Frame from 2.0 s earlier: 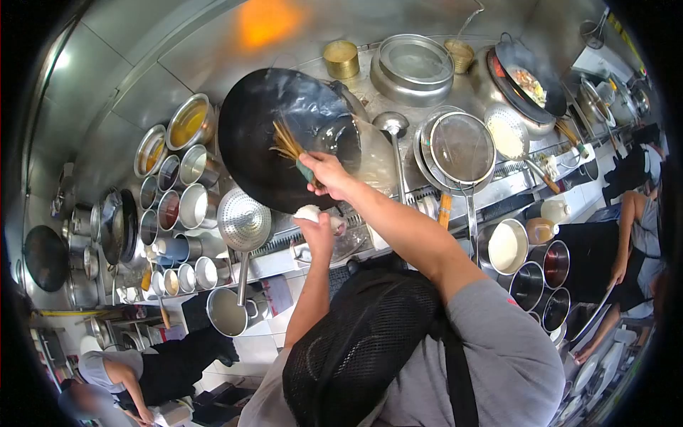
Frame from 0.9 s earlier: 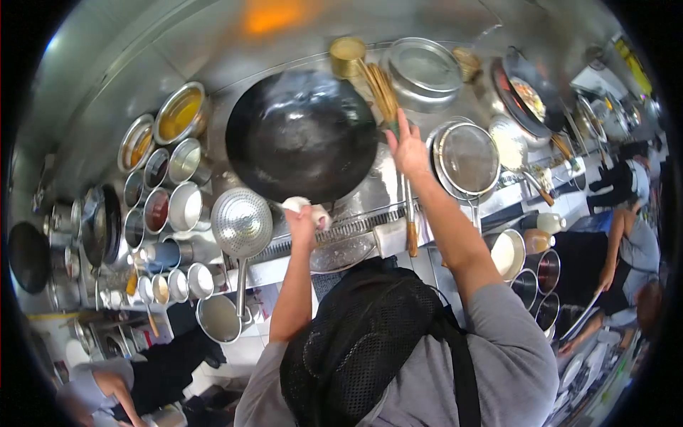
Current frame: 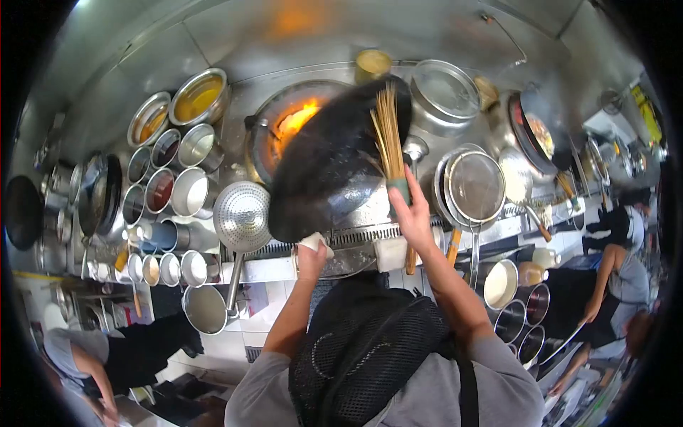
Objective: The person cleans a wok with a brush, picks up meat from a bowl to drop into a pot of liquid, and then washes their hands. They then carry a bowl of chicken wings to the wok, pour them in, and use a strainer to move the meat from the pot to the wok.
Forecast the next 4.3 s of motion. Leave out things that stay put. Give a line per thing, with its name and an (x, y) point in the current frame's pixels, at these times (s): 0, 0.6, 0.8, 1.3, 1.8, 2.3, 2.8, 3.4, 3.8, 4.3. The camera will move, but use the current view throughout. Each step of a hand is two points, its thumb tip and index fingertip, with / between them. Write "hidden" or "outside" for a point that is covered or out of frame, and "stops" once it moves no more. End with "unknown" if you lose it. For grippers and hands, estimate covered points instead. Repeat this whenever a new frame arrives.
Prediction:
black wok: (336, 158) (312, 143) (307, 144) (307, 142) (305, 142) (305, 143) (318, 143) stops
bamboo wok brush: (391, 144) (380, 16) (321, 76) (306, 186) (289, 178) (367, 79) (380, 129) (383, 214) (388, 223) (388, 223)
white cloth: (314, 244) (313, 211) (311, 211) (313, 212) (309, 212) (308, 212) (296, 225) (268, 266) stops
fine mesh strainer with metal handle: (476, 187) (476, 187) (476, 187) (476, 187) (476, 187) (476, 187) (476, 187) (476, 187) (476, 187) (494, 172)
left hand: (323, 240)/(317, 235) (315, 206)/(312, 202) (313, 204)/(308, 202) (315, 203)/(310, 202) (312, 204)/(308, 203) (310, 202)/(310, 203) (293, 217)/(295, 216) (268, 265)/(248, 254) (431, 268)/(429, 263) (444, 266)/(442, 267)
right hand: (387, 201)/(398, 178) (373, 56)/(387, 30) (313, 103)/(326, 79) (329, 190)/(320, 178) (315, 164)/(311, 146) (372, 104)/(379, 82) (384, 142)/(384, 121) (381, 237)/(393, 226) (462, 283)/(479, 270) (470, 278)/(475, 264)

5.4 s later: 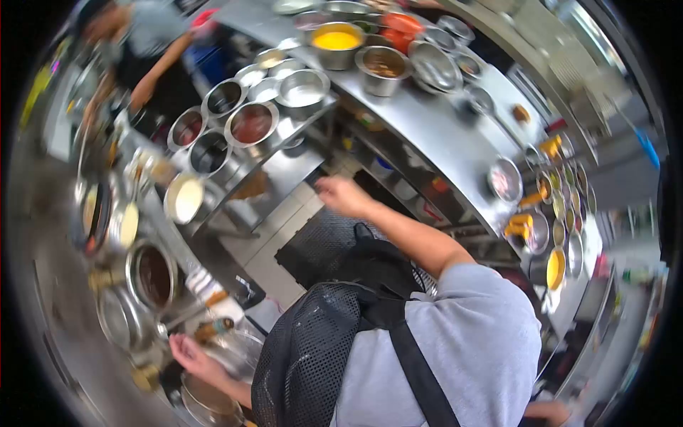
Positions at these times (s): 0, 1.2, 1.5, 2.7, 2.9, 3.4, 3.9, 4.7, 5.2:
handful of floured raw meat: (503, 181) (506, 166) (533, 156) (481, 96) (372, 124) (181, 332) (153, 366) (167, 361) (171, 363)
left hand: (186, 339)/(172, 333) (492, 172)/(487, 165) (491, 149)/(484, 141) (442, 99)/(460, 108) (333, 124)/(359, 120) (170, 309)/(166, 292) (144, 362)/(138, 350) (162, 357)/(161, 351) (168, 358)/(165, 356)
right hand: (322, 194)/(320, 180) (491, 183)/(493, 169) (517, 167)/(518, 161) (453, 130)/(450, 106) (367, 149)/(347, 130) (189, 320)/(166, 322) (155, 367)/(149, 368) (160, 348)/(159, 353) (126, 320)/(128, 323)

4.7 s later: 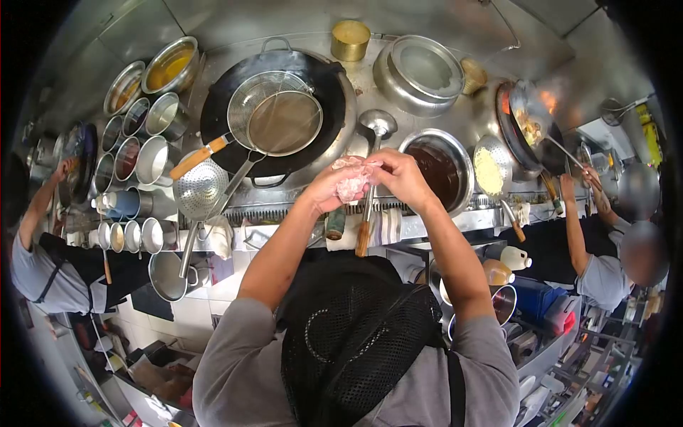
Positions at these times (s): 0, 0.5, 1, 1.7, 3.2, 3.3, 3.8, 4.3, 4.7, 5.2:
handful of floured raw meat: (351, 180) (345, 180) (359, 195) (341, 195) (349, 193) (350, 195) (349, 198) (349, 196) (347, 188) (343, 169)
left hand: (360, 165)/(366, 160) (353, 169)/(357, 158) (367, 182)/(372, 176) (348, 182)/(357, 179) (352, 180)/(358, 175) (352, 181)/(357, 176) (352, 181)/(360, 183) (352, 181)/(357, 181) (358, 183)/(365, 180) (345, 160)/(350, 147)
right hand: (371, 170)/(367, 160) (431, 149)/(426, 146) (426, 184)/(428, 181) (353, 204)/(360, 185) (453, 165)/(444, 184) (448, 164)/(440, 180) (425, 174)/(426, 176) (425, 163)/(432, 159) (355, 194)/(353, 176) (374, 171)/(370, 159)

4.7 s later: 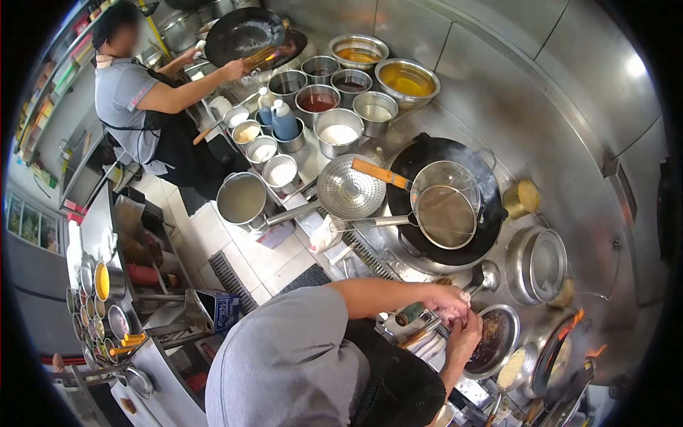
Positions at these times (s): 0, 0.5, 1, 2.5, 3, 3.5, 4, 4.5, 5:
handful of floured raw meat: (457, 307) (467, 295) (479, 296) (455, 311) (455, 305) (458, 305) (458, 297) (451, 305) (448, 313)
left hand: (466, 311)/(469, 312) (475, 291)/(481, 285) (488, 296)/(492, 291) (467, 307)/(469, 306) (463, 303)/(471, 307) (469, 295)/(473, 297) (472, 287)/(471, 292) (463, 296)/(463, 301) (461, 305)/(460, 307)
right hand: (460, 317)/(470, 306) (482, 314)/(485, 303) (489, 320)/(488, 320) (491, 345)/(492, 345) (455, 317)/(468, 309) (465, 316)/(466, 317) (488, 330)/(490, 327) (497, 352)/(487, 357) (480, 333)/(479, 336)

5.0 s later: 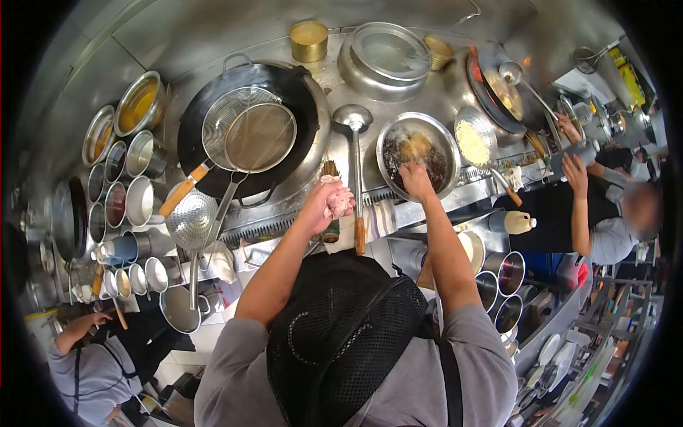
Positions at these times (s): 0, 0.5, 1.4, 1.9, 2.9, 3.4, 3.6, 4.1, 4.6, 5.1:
handful of floured raw meat: (338, 199) (335, 212) (341, 215) (344, 215) (331, 193) (328, 184) (318, 172) (323, 182) (330, 188) (321, 175)
left hand: (338, 181)/(343, 180) (342, 197)/(352, 200) (344, 198)/(353, 199) (356, 204)/(361, 205) (340, 197)/(340, 193) (334, 165)/(339, 164) (312, 148)/(321, 152) (321, 158)/(326, 157) (328, 165)/(334, 163) (323, 155)/(330, 158)
right hand: (399, 165)/(404, 166) (363, 193)/(351, 171) (420, 175)/(422, 172) (362, 214)/(353, 187) (357, 190)/(350, 183) (348, 182)/(346, 158) (369, 168)/(364, 174) (400, 156)/(390, 179) (422, 165)/(425, 159) (351, 195)/(352, 188)

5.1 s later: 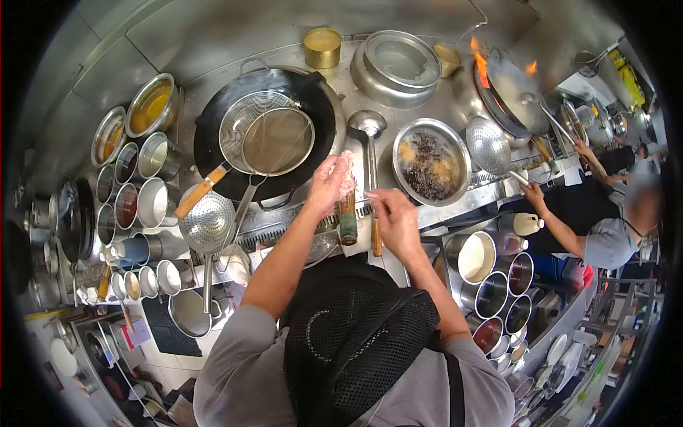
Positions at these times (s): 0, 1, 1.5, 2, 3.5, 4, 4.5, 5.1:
handful of floured raw meat: (345, 177) (347, 204) (353, 204) (362, 190) (350, 198) (358, 187) (358, 188) (349, 192)
left hand: (346, 158)/(353, 161) (347, 182)/(355, 187) (354, 185)/(359, 182) (368, 183)/(369, 177) (349, 181)/(356, 181) (361, 178)/(364, 171) (358, 181)/(366, 176) (349, 176)/(355, 171)
right hand: (376, 196)/(376, 190) (456, 153)/(446, 157) (435, 163)/(431, 160) (423, 151)/(430, 136) (428, 154)/(426, 170) (373, 188)/(379, 160) (393, 176)/(387, 173) (404, 170)/(394, 171)

